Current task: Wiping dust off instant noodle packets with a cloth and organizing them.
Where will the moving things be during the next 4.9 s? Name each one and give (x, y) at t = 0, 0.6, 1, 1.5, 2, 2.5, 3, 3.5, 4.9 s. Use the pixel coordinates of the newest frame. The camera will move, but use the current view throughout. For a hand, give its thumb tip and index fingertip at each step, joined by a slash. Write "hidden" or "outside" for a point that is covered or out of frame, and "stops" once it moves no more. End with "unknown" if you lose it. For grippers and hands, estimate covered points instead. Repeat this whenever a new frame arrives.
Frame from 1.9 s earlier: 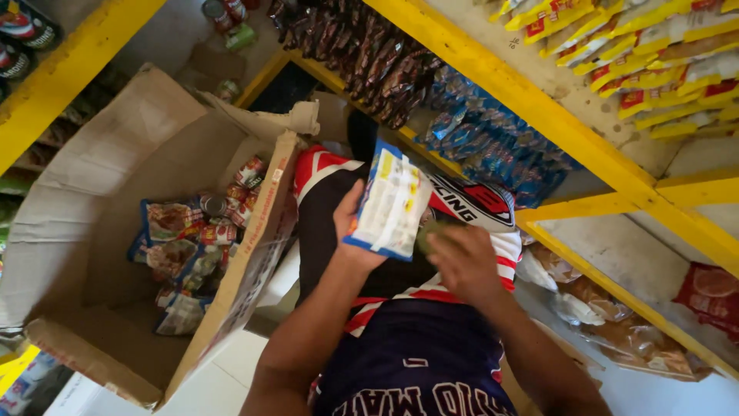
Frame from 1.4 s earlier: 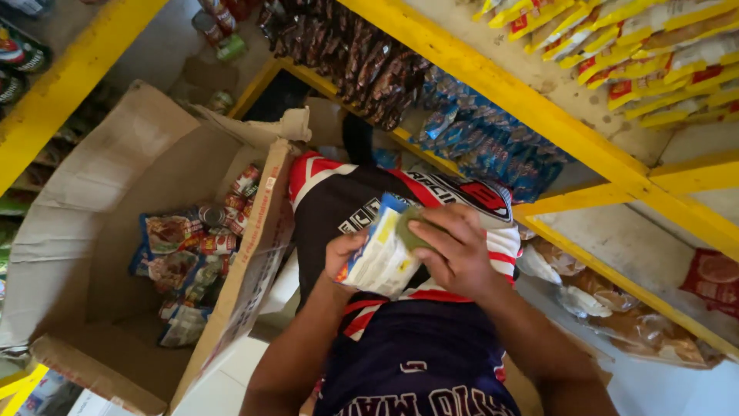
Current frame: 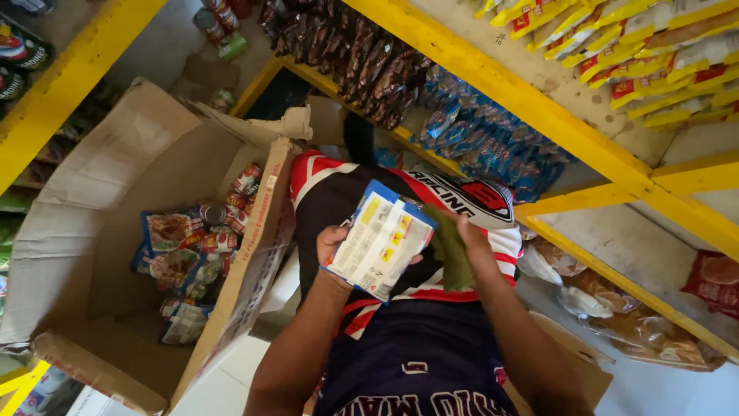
blue instant noodle packet: (380, 240) (399, 214) (379, 206) (379, 214) (406, 205) (373, 196) (379, 219) (390, 235) (372, 225)
olive green cloth: (450, 246) (448, 247) (389, 244) (388, 195) (341, 230) (407, 260) (393, 215) (391, 190) (430, 221)
left hand: (339, 232)/(394, 202) (344, 205)/(373, 195) (341, 182)/(381, 165) (351, 179)/(395, 158) (363, 184)/(396, 167) (328, 164)/(374, 140) (335, 180)/(398, 161) (363, 195)/(410, 184) (346, 205)/(389, 188)
right hand: (454, 221)/(433, 213) (431, 220)/(432, 197) (388, 267)/(392, 239) (391, 223)/(397, 189) (346, 269)/(341, 226) (422, 282)/(415, 250) (404, 239)/(406, 210) (399, 219)/(402, 185) (444, 223)/(440, 201)

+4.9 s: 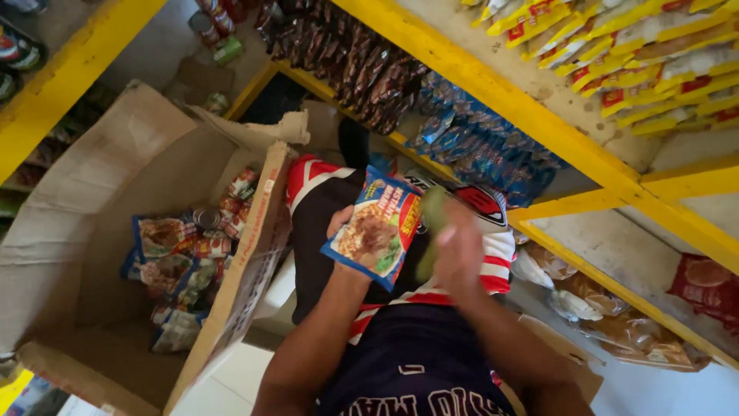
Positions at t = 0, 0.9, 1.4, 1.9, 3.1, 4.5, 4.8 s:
blue instant noodle packet: (374, 228) (362, 215) (364, 218) (372, 241) (396, 262) (381, 244) (378, 256)
olive green cloth: (432, 225) (403, 270) (390, 261) (422, 239) (434, 229) (465, 219) (398, 234)
left hand: (349, 207)/(392, 192) (331, 201)/(372, 167) (334, 206)/(365, 168) (347, 232)/(387, 188) (382, 251)/(422, 227) (362, 228)/(393, 222) (369, 231)/(402, 222)
right hand: (445, 228)/(442, 206) (419, 262)/(424, 241) (403, 259)/(406, 241) (425, 254)/(429, 234) (432, 244)/(432, 222) (499, 193)/(470, 174) (419, 238)/(417, 203)

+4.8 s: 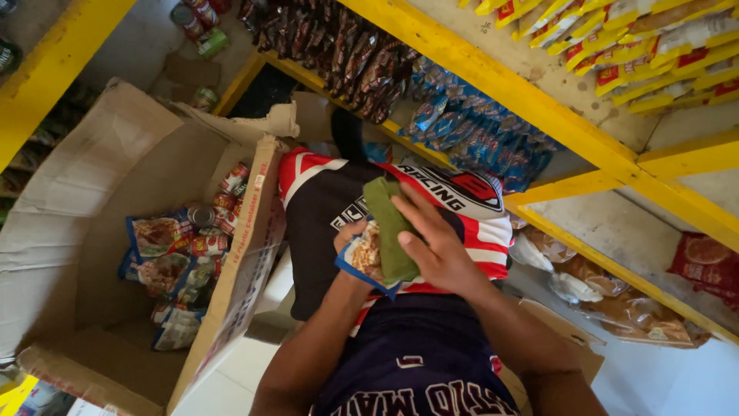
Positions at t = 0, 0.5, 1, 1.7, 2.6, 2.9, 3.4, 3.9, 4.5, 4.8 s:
blue instant noodle packet: (372, 248) (384, 255) (383, 256) (389, 226) (388, 246) (384, 249) (386, 253) (385, 251) (384, 248) (380, 246)
olive green cloth: (390, 226) (406, 230) (395, 237) (381, 228) (381, 242) (378, 243) (386, 240) (394, 236) (399, 234) (410, 230)
left hand: (362, 224)/(395, 212) (379, 232)/(402, 203) (385, 234)/(403, 228) (376, 221)/(402, 214) (378, 217)/(395, 209) (380, 221)/(398, 212) (376, 221)/(395, 213) (367, 215)/(391, 206) (368, 219)/(395, 209) (370, 223)/(397, 219)
right hand: (412, 230)/(408, 194) (399, 237)/(418, 210) (397, 239)/(410, 226) (365, 278)/(366, 250) (378, 234)/(382, 222) (375, 231)/(385, 217) (374, 226)/(395, 205) (424, 237)/(430, 211) (413, 246)/(424, 214) (421, 233)/(430, 230)

